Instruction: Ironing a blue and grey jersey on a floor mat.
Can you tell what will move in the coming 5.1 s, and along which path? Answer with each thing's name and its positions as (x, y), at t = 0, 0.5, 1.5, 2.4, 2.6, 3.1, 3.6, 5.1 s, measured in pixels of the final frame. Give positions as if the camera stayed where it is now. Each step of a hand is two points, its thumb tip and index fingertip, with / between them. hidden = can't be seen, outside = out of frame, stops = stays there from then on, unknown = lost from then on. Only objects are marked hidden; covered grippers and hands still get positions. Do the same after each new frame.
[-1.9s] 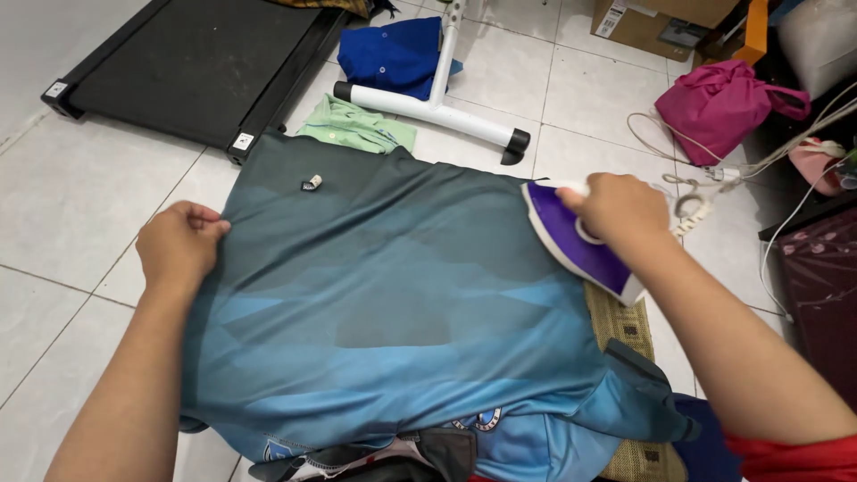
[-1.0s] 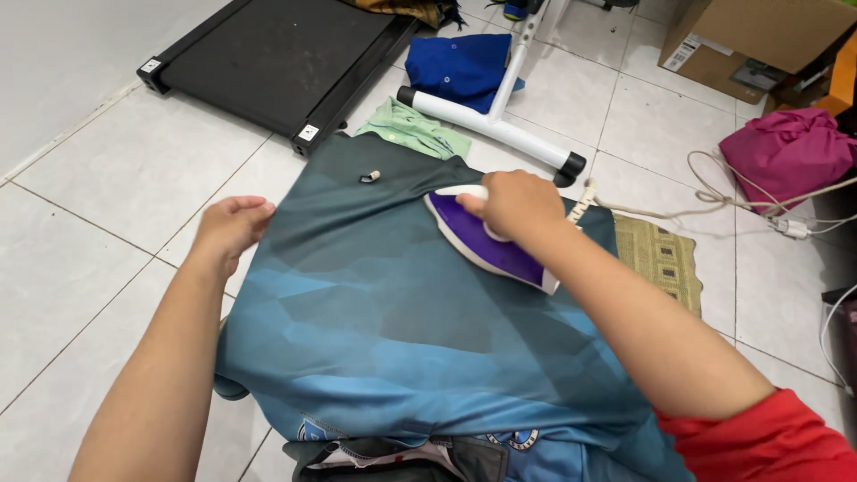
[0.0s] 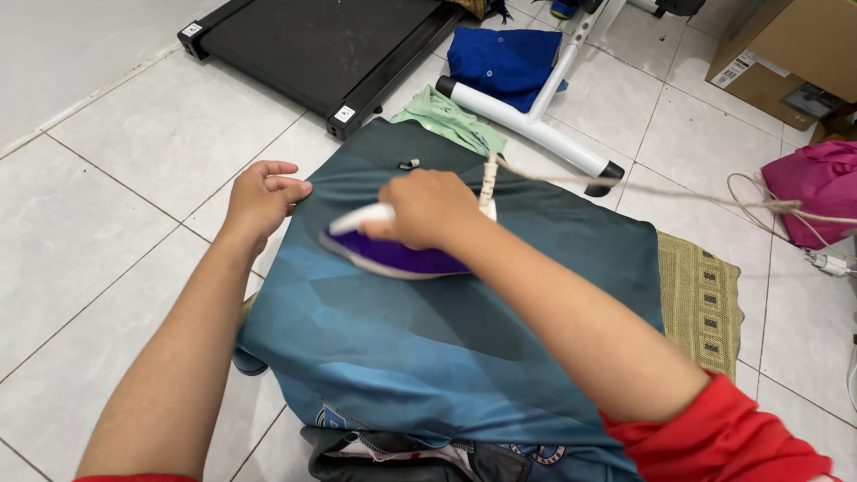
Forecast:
purple and white iron: (402, 244) (384, 250) (805, 252) (777, 267) stops
blue and grey jersey: (442, 303) (447, 300) (447, 300) (451, 301) (455, 295) (483, 312) (472, 314) (472, 314)
left hand: (307, 186)/(296, 170) (279, 160)/(294, 171) (412, 304)/(406, 247) (293, 255)/(280, 249) (290, 252)/(283, 249) (283, 329)/(269, 305) (370, 205)/(378, 184) (410, 201)/(423, 168)
right hand: (366, 230)/(394, 216) (347, 238)/(377, 221) outside/(847, 270) (633, 319)/(663, 310) (639, 310)/(660, 307) (698, 427)/(712, 427) (643, 317)/(644, 311) (538, 260)/(539, 220)

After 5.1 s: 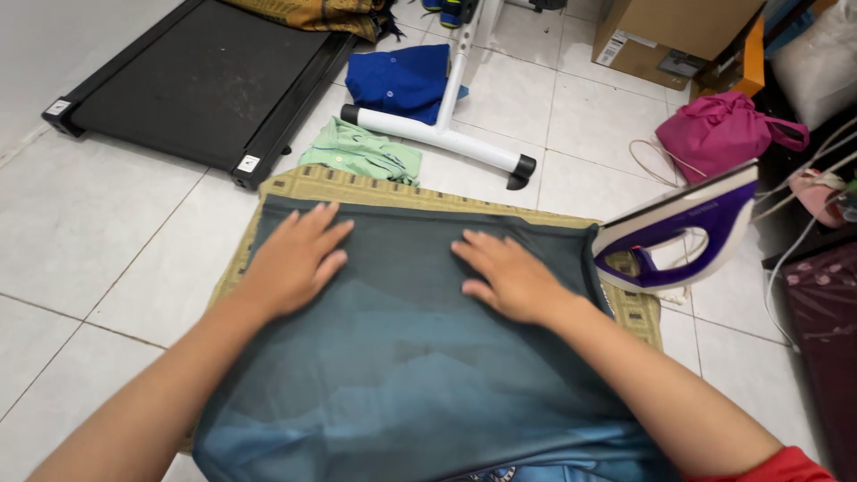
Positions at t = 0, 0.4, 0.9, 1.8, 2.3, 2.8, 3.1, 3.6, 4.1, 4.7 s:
purple and white iron: (678, 233) (678, 233) (709, 216) (724, 277) (580, 344) (573, 342) (586, 282) (580, 262) (509, 319) (509, 263)
left hand: (333, 255)/(338, 218) (342, 272)/(333, 229) (560, 250)/(562, 224) (497, 290)/(489, 239) (365, 353)/(355, 299) (352, 339)/(339, 288) (345, 335)/(330, 281) (326, 329)/(307, 278) (313, 330)/(298, 280) (299, 338)/(285, 290)
right hand: (472, 282)/(464, 242) (679, 292)/(708, 297) (729, 241)/(737, 236) (743, 255)/(758, 253) (551, 324)/(594, 310) (568, 350)/(584, 313) (559, 257)/(597, 245) (558, 246)/(590, 230) (498, 315)/(518, 281) (484, 251)/(509, 226)

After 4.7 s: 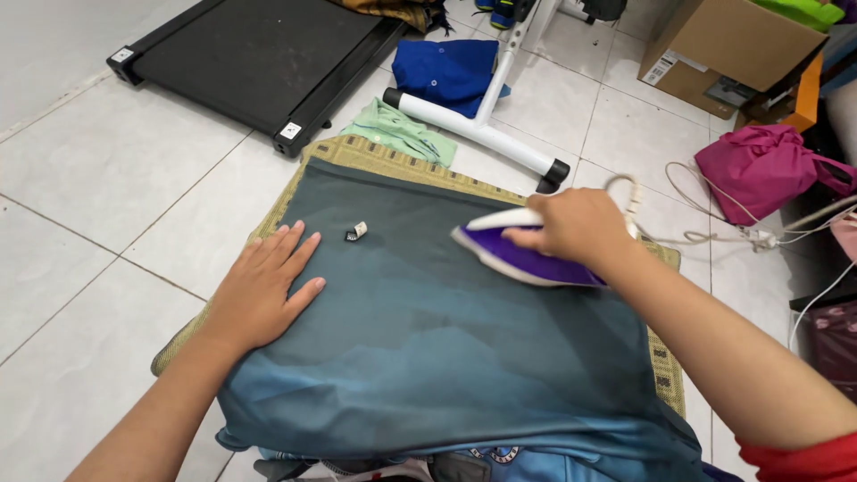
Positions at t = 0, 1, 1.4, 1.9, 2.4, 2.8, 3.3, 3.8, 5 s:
purple and white iron: (530, 250) (477, 216) (458, 190) (362, 235) (483, 231) (484, 229) (435, 205) (380, 193) (745, 220)
left hand: (320, 283)/(314, 236) (309, 290)/(296, 238) (272, 268)/(256, 231) (288, 274)/(246, 230) (283, 286)/(249, 261) (265, 307)/(237, 300) (368, 311)/(355, 259) (366, 316)/(357, 265) (419, 237)/(404, 189)
right hand: (509, 232)/(537, 213) (445, 197)/(482, 182) (418, 174)/(458, 155) (319, 226)/(354, 204) (436, 200)/(477, 189) (458, 214)/(485, 193) (406, 192)/(440, 171) (352, 185)/(380, 163) (772, 230)/(772, 231)

